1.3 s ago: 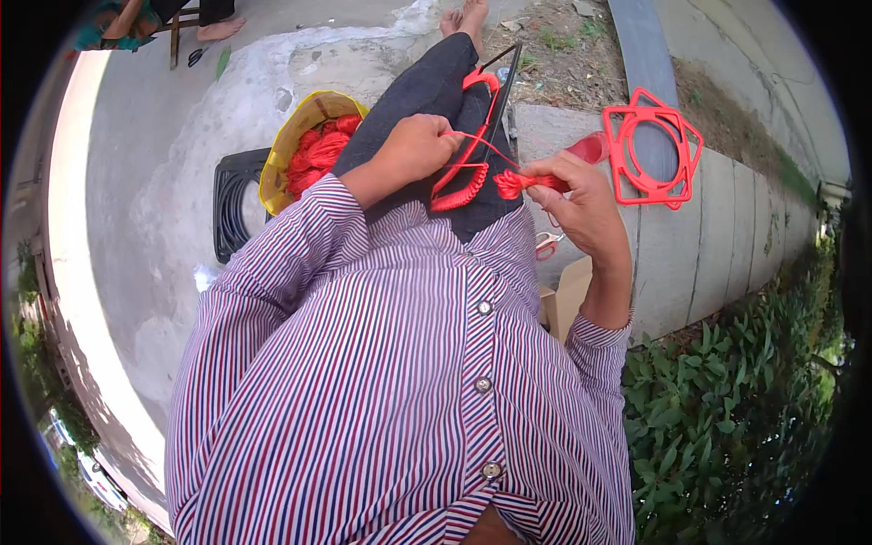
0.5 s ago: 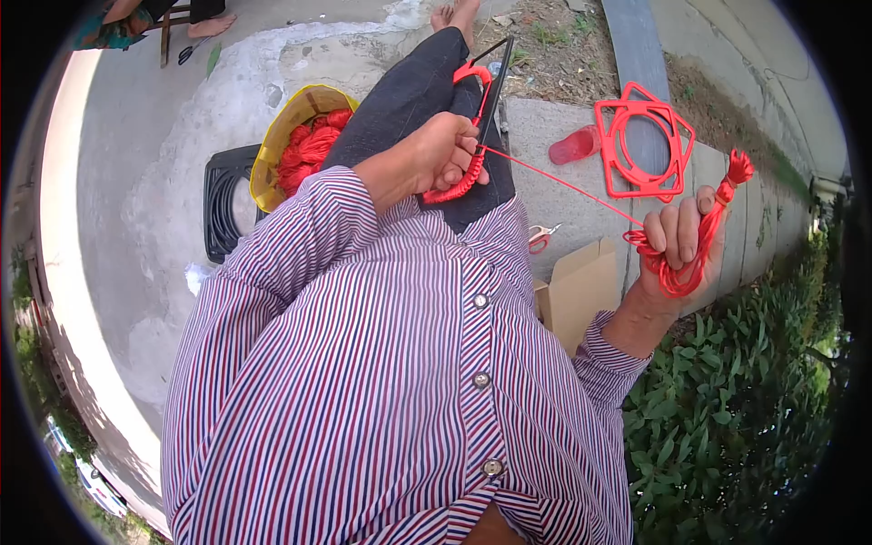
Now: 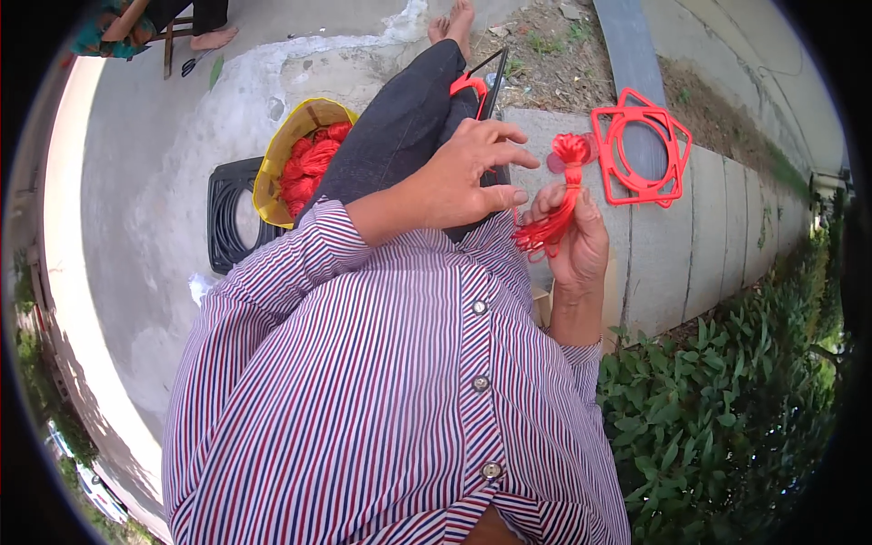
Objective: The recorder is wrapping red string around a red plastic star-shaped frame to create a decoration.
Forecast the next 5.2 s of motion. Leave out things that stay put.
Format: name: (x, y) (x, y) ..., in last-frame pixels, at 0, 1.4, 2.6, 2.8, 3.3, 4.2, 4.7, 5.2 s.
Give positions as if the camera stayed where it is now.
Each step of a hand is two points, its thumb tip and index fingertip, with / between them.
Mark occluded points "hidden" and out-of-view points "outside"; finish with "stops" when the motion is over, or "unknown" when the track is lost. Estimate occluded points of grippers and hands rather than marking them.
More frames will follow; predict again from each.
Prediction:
bundle of red string: (556, 207) (607, 343) (492, 194) (533, 207) (647, 191) (653, 201) (690, 272) (529, 196)
red and black plastic frame partly wrapped in string: (480, 116) (482, 139) (477, 140) (474, 137) (468, 134) (473, 138) stops
left hand: (516, 187)/(520, 169) (476, 164)/(485, 149) (481, 144)/(484, 150) (464, 140)/(468, 139) (483, 152)/(480, 147) (469, 139)/(468, 154) (464, 166)/(463, 162) (466, 168)/(469, 163)
right hand: (595, 193)/(563, 196) (713, 334)/(675, 290) (470, 198)/(472, 200) (528, 184)/(515, 185) (659, 190)/(627, 154) (686, 185)/(666, 182) (715, 267)/(700, 268) (535, 179)/(522, 191)

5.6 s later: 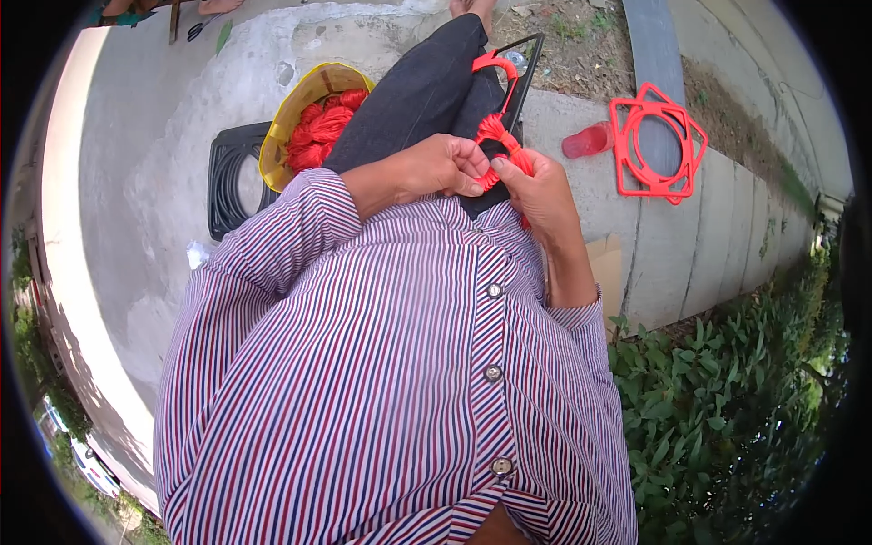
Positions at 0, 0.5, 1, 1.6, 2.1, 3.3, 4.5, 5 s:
bundle of red string: (514, 154) (539, 184) (446, 133) (659, 250) (567, 176) (625, 218) (727, 363) (555, 202)
red and black plastic frame partly wrapped in string: (500, 116) (504, 101) (493, 113) (497, 118) (515, 107) (532, 101) (512, 107) (522, 102)
left hand: (480, 191)/(487, 176) (526, 160)/(538, 138) (457, 134)/(476, 121) (487, 146)/(495, 132) (512, 136)/(514, 114) (537, 152)/(547, 126) (502, 130)/(501, 139) (549, 186)/(550, 167)
right hand: (496, 160)/(497, 170) (556, 163)/(520, 171) (526, 146)/(520, 143) (700, 265)/(695, 262) (570, 149)/(563, 145) (618, 217)/(603, 192) (756, 365)/(743, 361) (584, 187)/(547, 193)

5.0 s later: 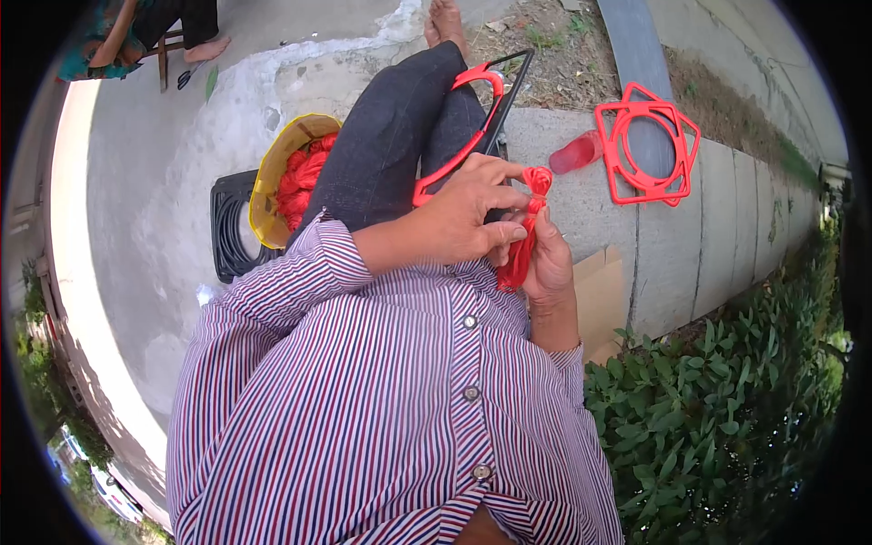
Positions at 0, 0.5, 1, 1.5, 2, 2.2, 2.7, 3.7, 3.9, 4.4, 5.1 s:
bundle of red string: (526, 229) (456, 160) (497, 162) (660, 424) (641, 262) (490, 176) (597, 170) (481, 143) (446, 154) (600, 203) (547, 206)
left hand: (516, 215)/(516, 195) (451, 155)/(464, 147) (464, 154)/(470, 137) (480, 160)/(488, 146) (477, 139)/(476, 131) (463, 147)/(447, 155) (491, 123)/(486, 149) (488, 144)/(498, 134) (451, 147)/(461, 140) (474, 160)/(482, 143) (475, 136)/(470, 136)
right hand: (558, 209)/(519, 219) (491, 165)/(492, 164) (501, 176)/(508, 169) (712, 454)/(699, 399) (627, 270)/(640, 227) (496, 182)/(499, 169) (609, 158)/(590, 155) (545, 188)/(508, 207) (514, 159)/(508, 157) (642, 221)/(631, 208) (550, 204)/(559, 173)

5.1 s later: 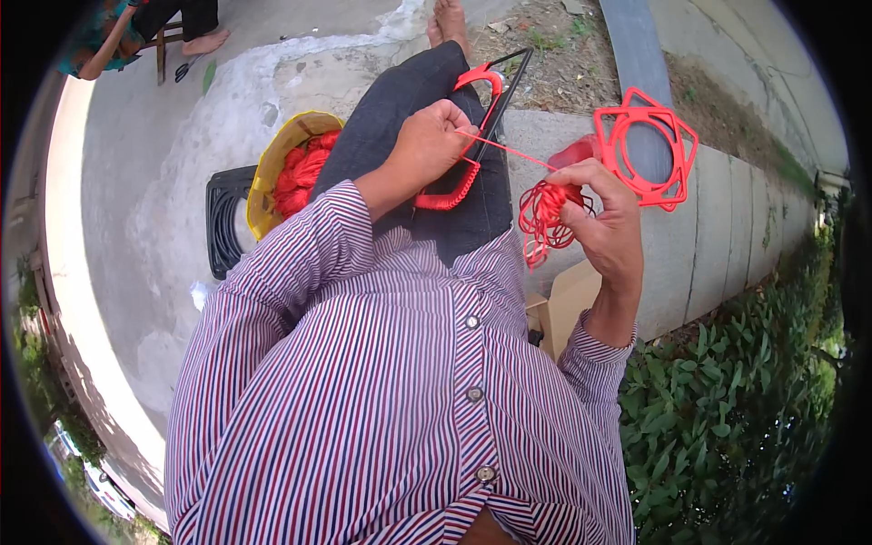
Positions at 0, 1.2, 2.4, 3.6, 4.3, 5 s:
bundle of red string: (550, 213) (642, 285) (540, 166) (474, 164) (746, 369) (515, 222)
left hand: (477, 139)/(472, 139) (483, 167)/(481, 174) (472, 159)/(478, 143) (466, 139)/(454, 157) (486, 145)/(487, 149) (520, 194)/(534, 179)
right hand: (554, 212)/(564, 181) (669, 272)/(653, 258) (554, 173)/(559, 172) (484, 187)/(487, 167) (785, 374)/(771, 376) (537, 202)/(493, 208)

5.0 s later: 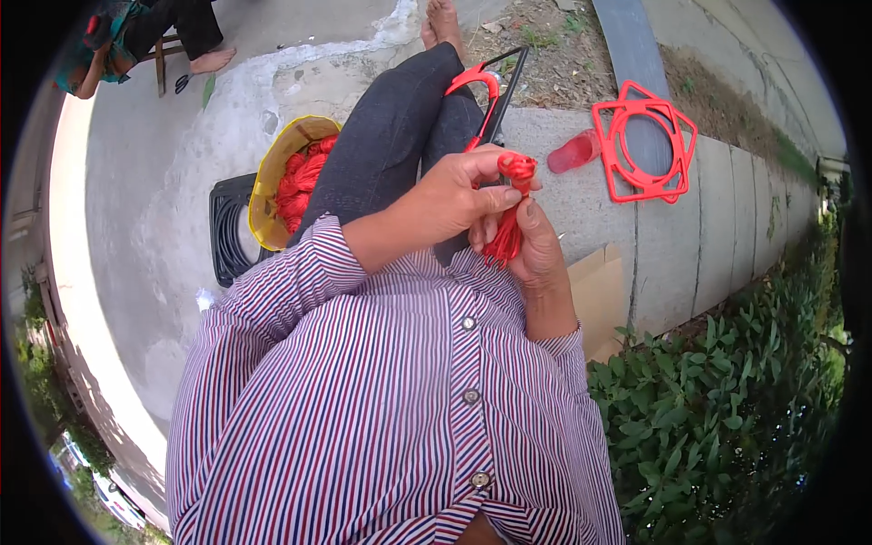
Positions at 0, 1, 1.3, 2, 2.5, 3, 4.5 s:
bundle of red string: (511, 215) (648, 255) (541, 188) (489, 175) (624, 170) (666, 331) (599, 171)
left hand: (514, 186)/(528, 171) (477, 170)/(489, 157) (475, 172)/(489, 156) (456, 145)/(452, 155) (481, 128)/(486, 142) (470, 159)/(478, 147) (476, 156)/(477, 146)
right hand: (532, 194)/(488, 202) (659, 235)/(662, 218) (523, 177)/(525, 173) (499, 191)/(493, 175) (653, 171)/(635, 150) (699, 338)/(684, 326) (621, 167)/(613, 164)

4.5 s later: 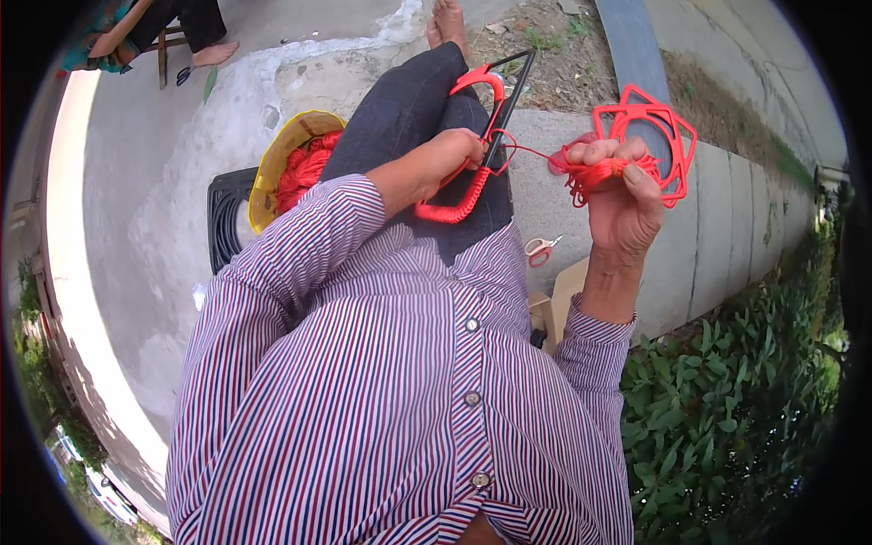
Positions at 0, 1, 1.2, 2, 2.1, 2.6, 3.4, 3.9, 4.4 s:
bundle of red string: (605, 173) (471, 160) (470, 149) (664, 259) (583, 227) (427, 143) (658, 255) (525, 206) (735, 274)
left hand: (480, 156)/(481, 146) (468, 144)/(451, 154) (475, 117)/(469, 136) (490, 155)/(488, 135) (517, 191)/(522, 159) (447, 153)/(464, 142) (482, 163)/(491, 158) (482, 166)/(489, 160) (512, 185)/(532, 155)
right hand: (626, 170)/(618, 167) (475, 176)/(478, 160) (489, 161)/(499, 143) (697, 246)/(675, 243) (619, 210)/(583, 211) (518, 159)/(509, 154) (689, 232)/(686, 227) (517, 193)/(527, 175) (774, 260)/(769, 235)

